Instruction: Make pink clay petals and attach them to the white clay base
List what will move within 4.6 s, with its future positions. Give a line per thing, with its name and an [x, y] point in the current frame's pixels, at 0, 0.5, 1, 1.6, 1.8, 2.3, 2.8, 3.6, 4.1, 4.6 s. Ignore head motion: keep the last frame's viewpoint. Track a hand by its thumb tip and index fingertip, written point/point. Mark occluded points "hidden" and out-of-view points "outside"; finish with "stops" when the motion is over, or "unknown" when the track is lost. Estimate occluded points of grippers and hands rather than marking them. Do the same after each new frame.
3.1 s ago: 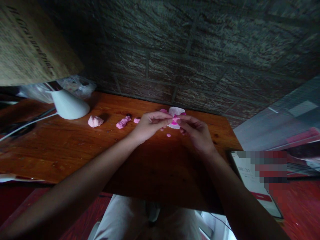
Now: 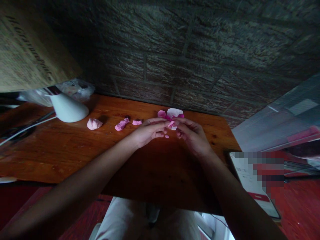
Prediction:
small pink clay rosebud: [171, 124] [172, 120] [172, 122] [172, 121] [173, 120] [169, 119] [169, 117] [169, 120] [169, 118] [168, 117]
small pink clay petal: [167, 137] [167, 137] [167, 137] [167, 137] [167, 137] [167, 137] [167, 137] [172, 121] [174, 120] [170, 125]
right hand: [174, 123]/[173, 120] [173, 124]/[172, 120] [173, 124]/[172, 120] [173, 124]/[171, 121] [173, 125]/[172, 120] [172, 126]/[171, 123] [166, 139]/[164, 140] [173, 123]/[173, 119] [175, 122]/[174, 120] [172, 125]/[169, 124]

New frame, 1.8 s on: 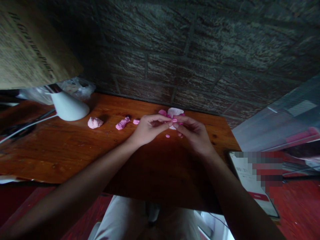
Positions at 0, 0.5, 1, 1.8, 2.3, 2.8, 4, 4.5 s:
small pink clay petal: [167, 136] [167, 136] [167, 138] [173, 122] [175, 121] [171, 126] [169, 126] [173, 125]
right hand: [173, 126]/[172, 120] [173, 126]/[171, 124] [166, 139]/[165, 140] [174, 124]/[173, 120] [176, 123]/[174, 121] [172, 126]/[170, 125] [170, 129]/[170, 124] [173, 126]/[173, 123]

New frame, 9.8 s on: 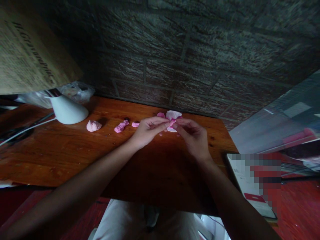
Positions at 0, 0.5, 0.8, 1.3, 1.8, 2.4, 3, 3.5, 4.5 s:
right hand: [174, 125]/[175, 121] [173, 127]/[174, 124] [170, 128]/[170, 123] [170, 128]/[169, 123] [170, 128]/[170, 123] [170, 128]/[170, 123] [170, 130]/[168, 124] [168, 133]/[165, 123] [172, 126]/[172, 124]

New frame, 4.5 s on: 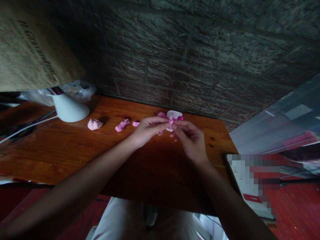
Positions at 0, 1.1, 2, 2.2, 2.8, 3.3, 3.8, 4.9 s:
right hand: [171, 127]/[171, 124] [172, 126]/[171, 123] [172, 125]/[170, 127] [171, 127]/[170, 127] [168, 131]/[167, 127] [168, 130]/[166, 128] [170, 129]/[168, 125] [169, 132]/[170, 127]

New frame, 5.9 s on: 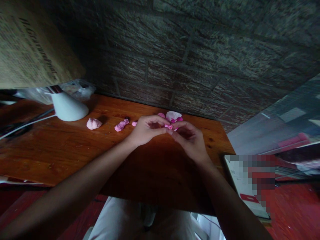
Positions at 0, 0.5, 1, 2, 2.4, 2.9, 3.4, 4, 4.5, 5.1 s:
right hand: [168, 132]/[171, 129] [169, 131]/[171, 128] [169, 132]/[171, 128] [169, 129]/[169, 128] [169, 130]/[168, 128] [170, 129]/[169, 128] [173, 126]/[171, 124] [174, 126]/[172, 124] [173, 128]/[173, 124] [172, 131]/[173, 126]

